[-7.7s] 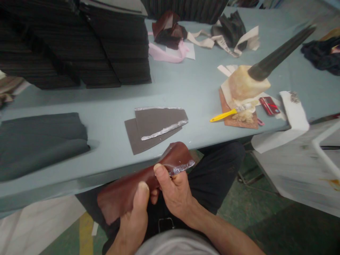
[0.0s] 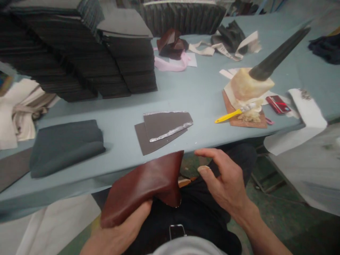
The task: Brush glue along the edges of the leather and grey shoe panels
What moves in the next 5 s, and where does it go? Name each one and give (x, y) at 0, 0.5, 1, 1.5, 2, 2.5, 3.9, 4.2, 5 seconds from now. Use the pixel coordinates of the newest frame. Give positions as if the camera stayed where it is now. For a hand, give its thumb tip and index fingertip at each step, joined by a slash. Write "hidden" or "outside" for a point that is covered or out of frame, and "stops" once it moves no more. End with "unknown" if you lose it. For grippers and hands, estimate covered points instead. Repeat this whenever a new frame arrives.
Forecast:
reddish-brown leather panel with dark grey backing: (144, 186) (162, 186) (176, 164) (190, 143) (187, 192) (189, 167) (181, 155) (184, 154) (187, 158)
left hand: (138, 197)/(138, 194) (171, 198)/(171, 215) (159, 162)/(157, 176) (142, 175)/(141, 175) (187, 134)/(177, 157) (145, 138)/(151, 132) (172, 125)/(171, 152) (170, 135)/(162, 160) (167, 158)/(174, 168)
right hand: (194, 164)/(195, 154) (152, 175)/(165, 174) (182, 130)/(184, 136) (206, 124)/(201, 137) (188, 153)/(188, 165) (204, 149)/(194, 155) (183, 136)/(192, 153) (191, 134)/(199, 151) (203, 132)/(207, 148)

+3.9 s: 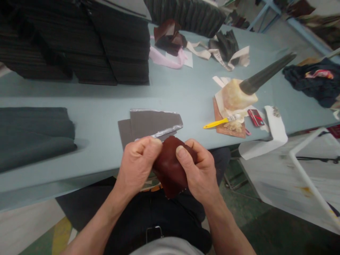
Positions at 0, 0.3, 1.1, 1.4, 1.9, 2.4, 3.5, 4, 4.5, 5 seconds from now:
reddish-brown leather panel with dark grey backing: (171, 166) (174, 164) (177, 169) (180, 165) (180, 168) (178, 173) (166, 190) (181, 244) (186, 230) (186, 223)
left hand: (165, 134)/(160, 160) (161, 142)/(148, 168) (155, 171)/(160, 176) (180, 175)/(172, 182) (156, 173)/(151, 188) (162, 178)/(150, 193) (126, 155)/(120, 171) (180, 188)/(165, 202) (112, 150)/(111, 145) (147, 155)/(134, 175)
right hand: (175, 146)/(182, 163) (184, 144)/(189, 161) (197, 143)/(197, 158) (195, 148)/(196, 164) (205, 141)/(204, 154) (195, 148)/(194, 154) (164, 184)/(181, 199) (177, 189)/(193, 217) (185, 192)/(203, 219) (194, 195)/(212, 224)

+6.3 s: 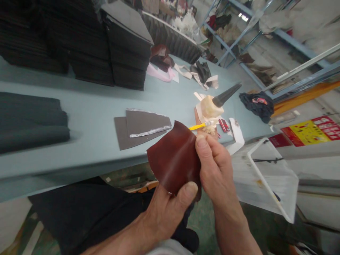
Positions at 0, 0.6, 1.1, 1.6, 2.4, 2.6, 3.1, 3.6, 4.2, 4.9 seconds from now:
reddish-brown leather panel with dark grey backing: (175, 159) (171, 173) (162, 176) (167, 189) (166, 184) (173, 188) (174, 179) (175, 174) (169, 175) (170, 185)
left hand: (198, 185)/(202, 168) (162, 171)/(180, 193) (161, 176)/(159, 185) (83, 153)/(89, 179) (166, 205)/(169, 189) (161, 188)/(161, 197) (137, 175)/(137, 198) (150, 192)/(152, 200) (143, 173)/(141, 195) (142, 174)/(142, 205)
right hand: (198, 136)/(196, 158) (186, 200)/(171, 215) (164, 189)/(167, 207) (174, 189)/(185, 216) (168, 196)/(167, 202) (161, 188)/(162, 203) (166, 181)/(175, 206) (168, 190)/(170, 208) (166, 194)/(164, 205) unknown

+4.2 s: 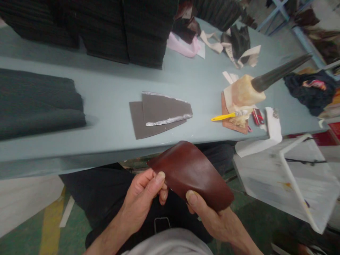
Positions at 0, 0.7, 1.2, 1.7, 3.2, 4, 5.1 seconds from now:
reddish-brown leather panel with dark grey backing: (191, 174) (193, 187) (190, 182) (187, 177) (163, 178) (125, 135) (166, 160)
left hand: (162, 170)/(159, 191) (161, 172)/(160, 202) (144, 168)/(139, 191) (179, 181)/(168, 203) (134, 149)/(135, 150) (123, 110)/(111, 118) (167, 192)/(184, 177)

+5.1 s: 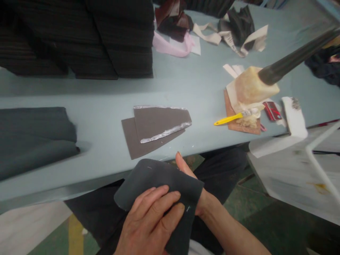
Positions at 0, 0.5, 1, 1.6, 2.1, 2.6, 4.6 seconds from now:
reddish-brown leather panel with dark grey backing: (162, 188) (164, 204) (156, 172) (163, 165) (163, 162) (148, 166) (164, 182)
right hand: (177, 150)/(149, 172) (161, 180)/(152, 181) (168, 165)/(169, 161) (190, 155)/(184, 157) (193, 155)/(194, 142) (192, 176)/(177, 166) (209, 174)/(217, 179)

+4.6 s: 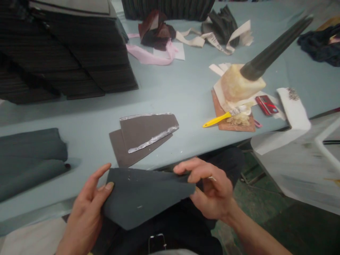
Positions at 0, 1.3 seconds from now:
reddish-brown leather panel with dark grey backing: (144, 195) (155, 193)
left hand: (115, 179)/(109, 166) (142, 206)/(147, 195)
right hand: (186, 185)/(190, 190) (174, 166)/(174, 161)

